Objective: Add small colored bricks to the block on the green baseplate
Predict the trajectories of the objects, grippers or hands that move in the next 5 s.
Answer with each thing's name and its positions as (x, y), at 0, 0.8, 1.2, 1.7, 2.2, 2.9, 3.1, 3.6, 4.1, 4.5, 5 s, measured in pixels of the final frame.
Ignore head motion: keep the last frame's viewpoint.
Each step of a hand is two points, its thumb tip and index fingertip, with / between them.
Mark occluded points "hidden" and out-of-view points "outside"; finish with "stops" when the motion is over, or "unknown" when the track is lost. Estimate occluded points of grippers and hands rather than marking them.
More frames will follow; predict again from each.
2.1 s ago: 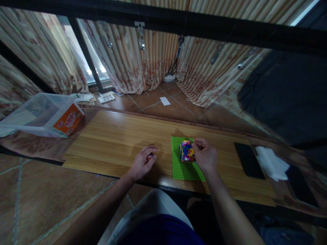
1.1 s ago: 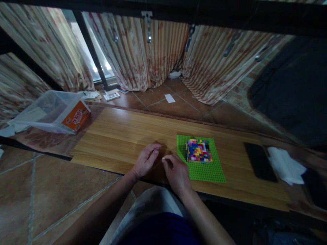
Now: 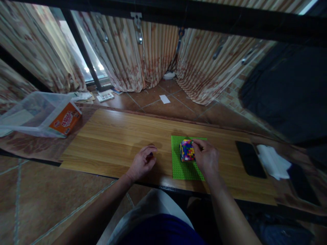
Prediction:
left hand: (154, 158)/(158, 152) (155, 159)/(158, 153) (155, 158)/(159, 152) (149, 150)/(154, 147) (148, 151)/(153, 147) (151, 159)/(158, 152) stops
right hand: (195, 143)/(191, 142) (195, 140)/(195, 140) (194, 139)/(194, 140) (169, 158)/(165, 158) (153, 162)/(150, 159) (202, 149)/(198, 147) (199, 145)/(195, 144) (197, 143)/(193, 142) (197, 142)/(195, 141) stops

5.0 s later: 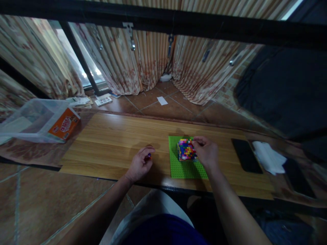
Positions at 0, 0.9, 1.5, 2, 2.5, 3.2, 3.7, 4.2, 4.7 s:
small orange brick: hidden (148, 159) (175, 156) (194, 143) hidden hidden hidden hidden hidden
small purple brick: (149, 155) hidden hidden hidden hidden hidden (153, 154) (152, 155) (185, 148)
left hand: (149, 160)/(156, 153) (147, 163)/(153, 149) (150, 156)/(154, 152) (152, 155)/(155, 153) (152, 155)/(155, 153) (153, 155)/(156, 154) stops
right hand: (192, 141)/(192, 140) (153, 161)/(150, 158) (176, 157)/(175, 155) (195, 143)/(193, 143) (196, 143)/(193, 141) (195, 141)/(194, 140) (191, 145)/(188, 142) (154, 156)/(151, 155) (186, 149)/(184, 147)

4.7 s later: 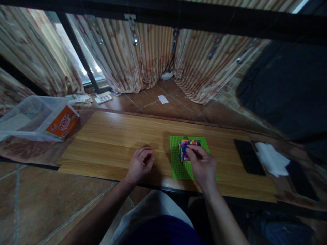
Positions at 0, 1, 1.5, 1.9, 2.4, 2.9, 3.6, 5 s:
small purple brick: (187, 149) (198, 143) hidden hidden hidden hidden hidden hidden
small red brick: hidden hidden hidden hidden hidden (148, 158) (180, 154) (200, 142)
left hand: (153, 158)/(154, 154) (152, 157)/(154, 154) (152, 157)/(155, 154) (152, 157)/(154, 155) (145, 164)/(149, 152) (146, 159)/(151, 153) (150, 154)/(151, 154) (150, 155)/(151, 153)
right hand: (189, 150)/(186, 147) (200, 143)/(195, 142) (200, 142)/(198, 142) (200, 141)/(199, 140) (193, 148)/(189, 146) (151, 157)/(150, 157) (181, 156)/(179, 155) (200, 141)/(201, 139)

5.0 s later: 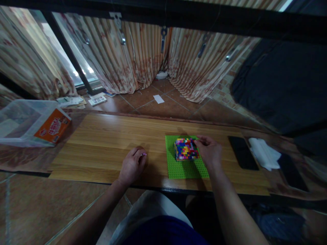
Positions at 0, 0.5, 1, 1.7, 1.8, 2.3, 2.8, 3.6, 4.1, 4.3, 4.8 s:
small pink brick: hidden hidden (147, 156) (184, 150) (197, 148) (196, 142) hidden hidden hidden hidden hidden
left hand: (145, 156)/(147, 154) (147, 157)/(149, 156) (146, 158)/(149, 153) (144, 158)/(147, 152) (145, 158)/(148, 152) (144, 157)/(147, 152) (145, 157)/(147, 152) (145, 157)/(147, 153) (144, 164)/(146, 152) (142, 161)/(145, 152) (144, 159)/(147, 157)
right hand: (195, 139)/(196, 137) (196, 141)/(196, 139) (152, 157)/(148, 155) (186, 152)/(184, 150) (197, 149)/(196, 148) (197, 142)/(195, 141) (198, 141)/(196, 139) (196, 140)/(197, 139) (163, 155)/(158, 154) (148, 158)/(144, 159) (146, 157)/(144, 161)

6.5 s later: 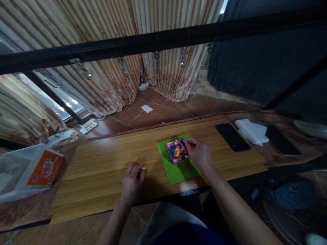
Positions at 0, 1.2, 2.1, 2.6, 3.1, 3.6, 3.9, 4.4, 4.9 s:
small white brick: (144, 168) (144, 168) (144, 168) (145, 168) (145, 170) (145, 168) (160, 163) (174, 150) (180, 146)
left hand: (143, 170)/(143, 172) (143, 169)/(143, 172) (143, 170)/(143, 172) (145, 171)/(145, 172) (145, 171)/(145, 172) (146, 169)/(146, 171) (161, 165)/(160, 167) (174, 152)/(171, 152) (180, 147)/(185, 146)
right hand: (187, 143)/(183, 142) (184, 143)/(185, 136) (185, 139)/(182, 140) (189, 140)/(185, 143) (198, 149)/(195, 148) stops

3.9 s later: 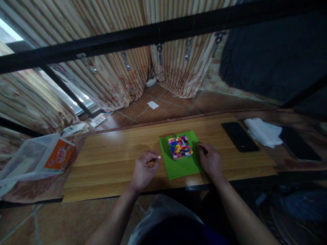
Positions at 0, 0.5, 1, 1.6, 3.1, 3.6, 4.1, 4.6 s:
small white brick: (159, 157) (174, 145) (180, 142) hidden hidden hidden hidden hidden
left hand: (160, 159)/(159, 161) (174, 147)/(171, 148) (180, 143)/(185, 142) (186, 140)/(187, 141) (185, 141)/(185, 137) (161, 142)/(162, 137) (138, 171)/(142, 169) (145, 166)/(147, 167)

